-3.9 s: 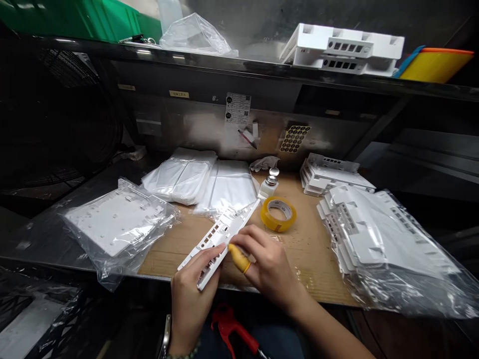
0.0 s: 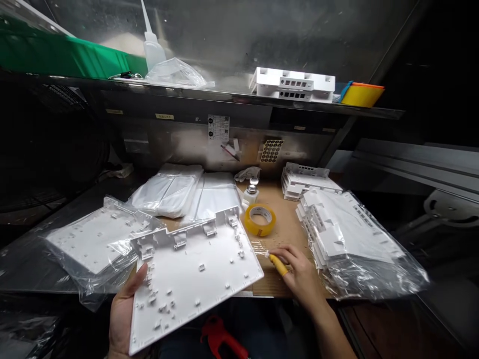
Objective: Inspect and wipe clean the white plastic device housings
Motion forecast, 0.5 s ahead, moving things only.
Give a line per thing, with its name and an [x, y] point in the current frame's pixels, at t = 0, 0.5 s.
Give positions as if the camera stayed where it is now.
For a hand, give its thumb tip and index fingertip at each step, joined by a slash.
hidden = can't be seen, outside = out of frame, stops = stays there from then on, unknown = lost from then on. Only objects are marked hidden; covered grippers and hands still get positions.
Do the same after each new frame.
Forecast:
white plastic device housing: [195, 277] [208, 289]
small white wiping cloth: [268, 254] [270, 224]
left hand: [149, 262]/[163, 236] [167, 277]/[190, 254]
right hand: [279, 259]/[269, 256] [280, 231]/[271, 221]

